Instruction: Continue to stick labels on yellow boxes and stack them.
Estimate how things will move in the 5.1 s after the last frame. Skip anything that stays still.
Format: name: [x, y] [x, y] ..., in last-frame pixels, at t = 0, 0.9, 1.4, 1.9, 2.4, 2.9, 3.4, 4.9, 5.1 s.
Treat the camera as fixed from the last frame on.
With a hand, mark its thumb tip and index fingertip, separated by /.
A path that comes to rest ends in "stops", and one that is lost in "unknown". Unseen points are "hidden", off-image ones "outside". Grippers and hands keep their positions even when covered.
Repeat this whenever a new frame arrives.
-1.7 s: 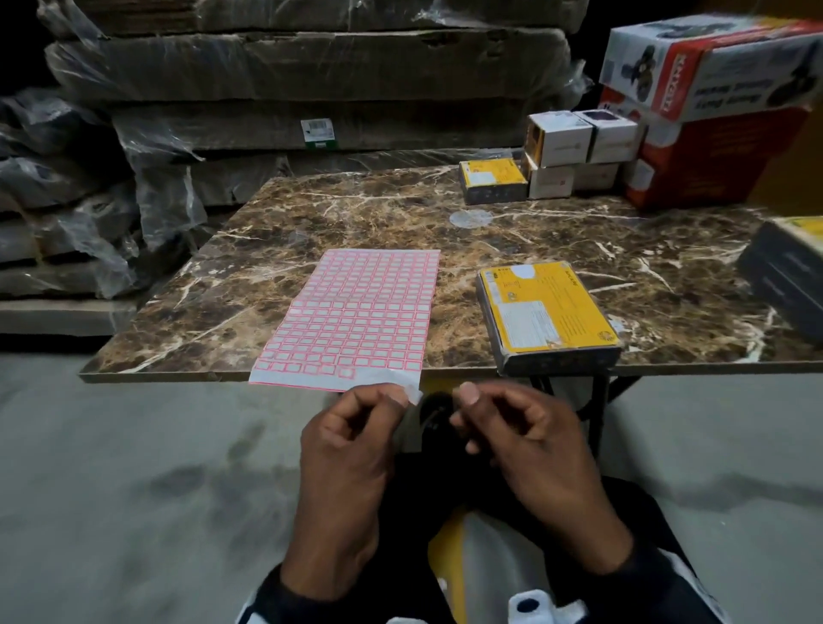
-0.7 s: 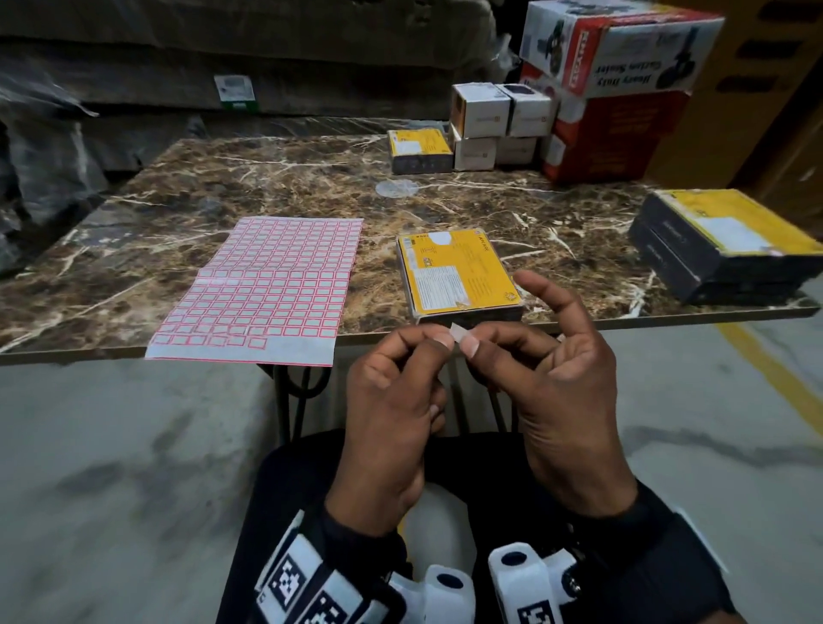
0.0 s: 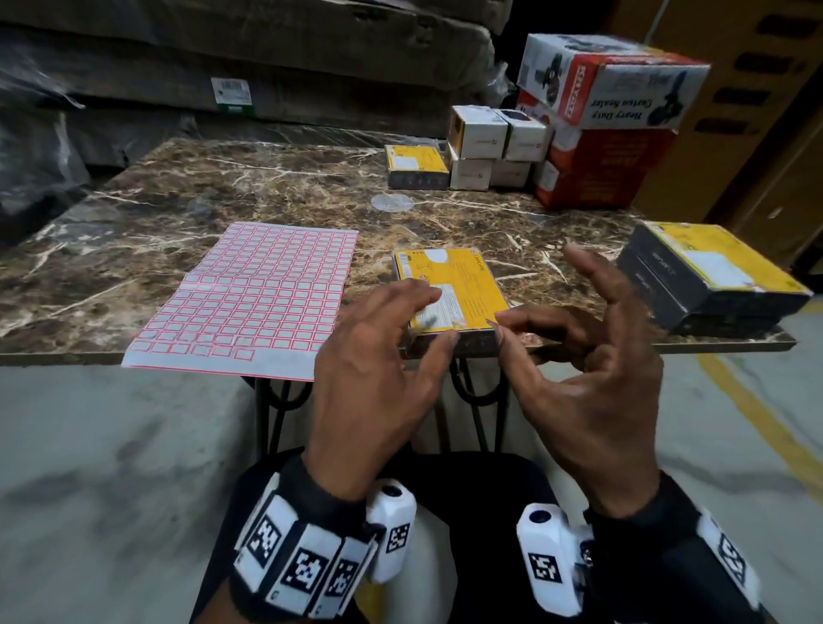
small red-bordered label: [495, 327] [466, 325] [460, 325] stops
left hand: [449, 332]/[436, 292] [452, 336]/[446, 303] [456, 338]/[448, 303] [455, 334]/[447, 297] [455, 334]/[452, 301] [457, 336]/[452, 304] [441, 364]/[453, 306] [441, 351]/[440, 306] [438, 352]/[439, 310]
right hand: [500, 331]/[572, 248] [479, 334]/[521, 260] [471, 336]/[520, 254] [470, 331]/[492, 262] [499, 327]/[501, 275] [527, 362]/[473, 320] [479, 316]/[476, 297] [474, 338]/[472, 328] [466, 337]/[474, 326]

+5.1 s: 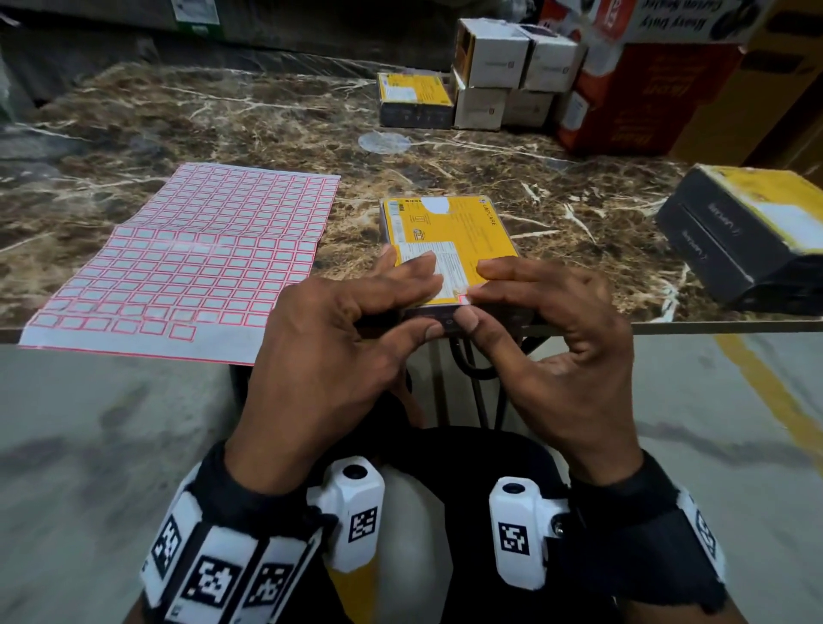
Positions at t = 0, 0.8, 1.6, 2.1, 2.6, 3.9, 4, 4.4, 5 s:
yellow and black box: [453, 253] [452, 252] [498, 269] [532, 261] [482, 250] [461, 253] stops
sheet of red-bordered labels: [203, 256] [203, 256] [203, 256] [203, 256] [203, 256] [220, 257] [227, 262] [227, 272] [229, 274]
small red-bordered label: [462, 299] [462, 299] [550, 257] [607, 229] [492, 183] [447, 192] stops
small red-bordered label: [183, 332] [183, 332] [183, 332] [183, 332] [183, 332] [183, 332] [183, 332] [183, 332] [188, 356]
left hand: [434, 331]/[436, 276] [431, 333]/[438, 280] [368, 342]/[406, 271] [393, 343]/[445, 292] [429, 310]/[438, 244] [110, 372]/[87, 328] [124, 375]/[93, 318] [205, 380]/[151, 297] [175, 361]/[116, 303]
right hand: [471, 312]/[482, 298] [489, 305]/[480, 281] [514, 347]/[497, 296] [615, 295]/[606, 271] [520, 329]/[506, 295] [203, 346]/[192, 340] [218, 355]/[205, 345] [230, 377]/[209, 352] [231, 373]/[214, 360]

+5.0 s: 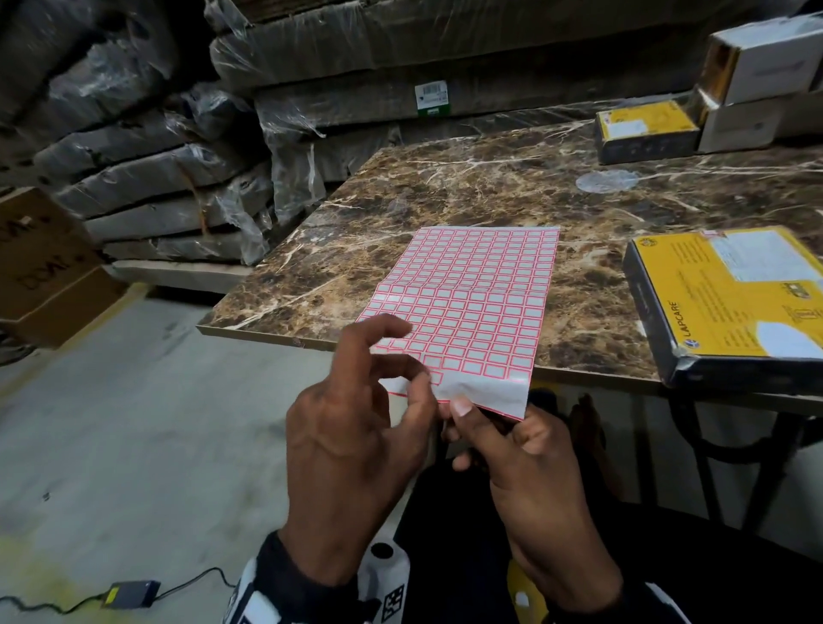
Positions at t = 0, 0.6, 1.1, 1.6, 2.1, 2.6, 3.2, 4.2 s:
small red-bordered label: [433, 378] [434, 375] [436, 378] [433, 381] [419, 375] [409, 374] [386, 358] [708, 412]
left hand: [427, 382]/[402, 331] [436, 393]/[409, 301] [426, 388]/[390, 322] [436, 391]/[402, 335] [414, 374]/[356, 343] [405, 368]/[337, 330] [372, 350]/[307, 321] [687, 409]/[584, 343]
right hand: [462, 399]/[450, 385] [461, 403]/[450, 380] [460, 399]/[448, 390] [454, 406]/[448, 385] [455, 407]/[441, 401] [458, 404]/[441, 405] [470, 395]/[453, 398] [774, 471]/[790, 363]

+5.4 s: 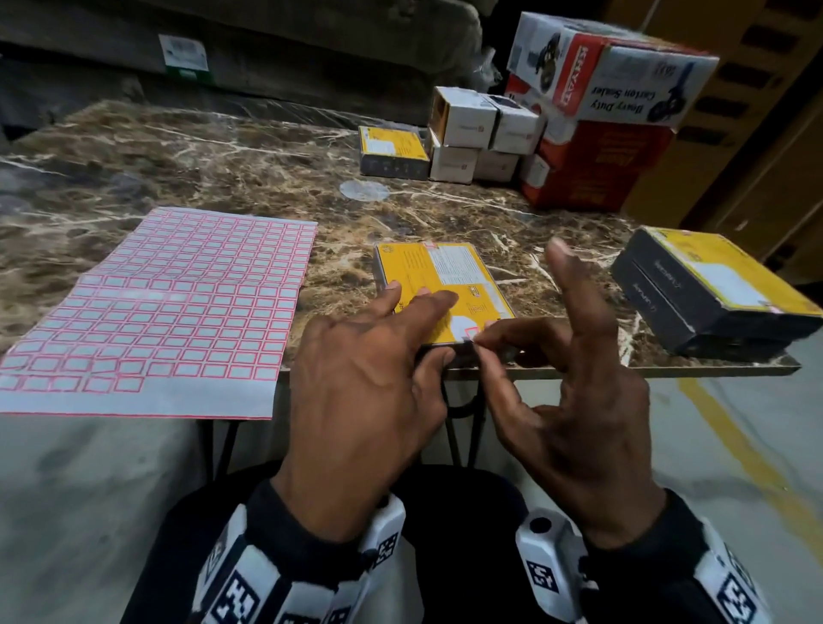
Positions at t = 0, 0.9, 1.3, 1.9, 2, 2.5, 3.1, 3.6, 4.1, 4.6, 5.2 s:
left hand: [448, 370]/[454, 309] [437, 358]/[464, 309] [427, 365]/[464, 308] [452, 358]/[442, 279] [446, 358]/[440, 281] [448, 357]/[437, 286] [441, 357]/[432, 289] [437, 358]/[424, 275] [434, 352]/[408, 255] [429, 354]/[396, 251] [434, 362]/[407, 249]
right hand: [479, 352]/[559, 248] [477, 352]/[544, 256] [481, 351]/[531, 263] [478, 352]/[495, 308] [455, 374]/[472, 334] [446, 393]/[467, 334] [485, 340]/[490, 337] [472, 360]/[499, 335] [477, 349]/[482, 328] [484, 350]/[486, 339] [485, 362]/[475, 329]

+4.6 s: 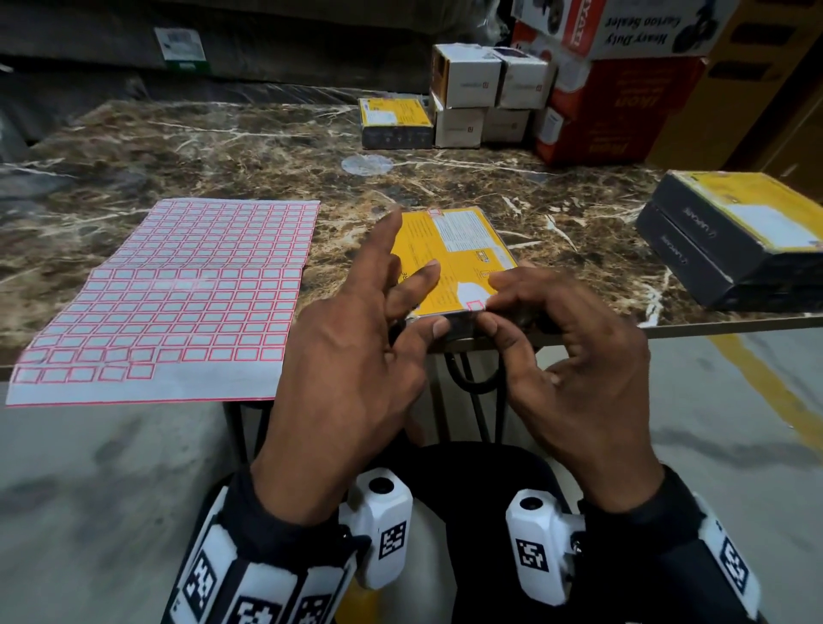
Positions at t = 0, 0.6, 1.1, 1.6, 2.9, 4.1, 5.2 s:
yellow and black box: [453, 266] [450, 274] [453, 272] [455, 274] [461, 277] [774, 201] [751, 199]
small red-bordered label: [476, 305] [479, 304] [473, 305] [473, 307] [510, 307] hidden hidden
left hand: [437, 324]/[394, 217] [441, 331]/[405, 213] [447, 327]/[410, 212] [446, 326]/[408, 219] [449, 420]/[353, 232] [763, 310]/[712, 48] [534, 49]/outside
right hand: [496, 316]/[497, 305] [496, 328]/[484, 294] [478, 327]/[486, 295] [483, 323]/[485, 304] [448, 362]/[528, 246] [793, 226]/outside outside

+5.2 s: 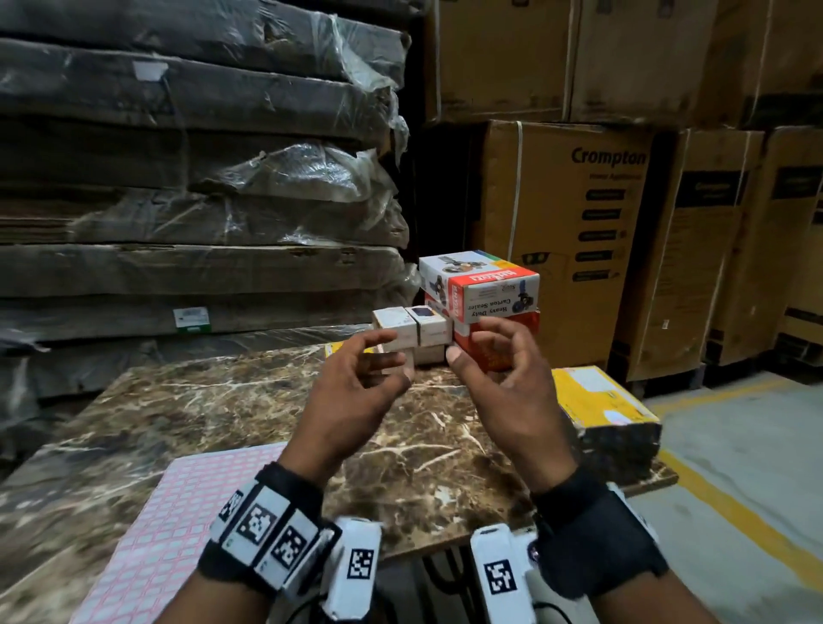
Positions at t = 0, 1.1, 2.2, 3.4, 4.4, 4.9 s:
yellow and black box: [337, 350] [349, 355] [351, 390] [390, 476] stops
sheet of red-bordered labels: [174, 528] [174, 528] [174, 528] [174, 528] [189, 561] [174, 606]
left hand: [408, 379]/[398, 340] [303, 318]/[326, 347] [304, 331]/[324, 382] [169, 615]/[178, 611] outside outside
right hand: [450, 351]/[476, 323] [374, 304]/[355, 336] [368, 321]/[365, 389] [343, 511]/[334, 545] outside/[188, 617] outside

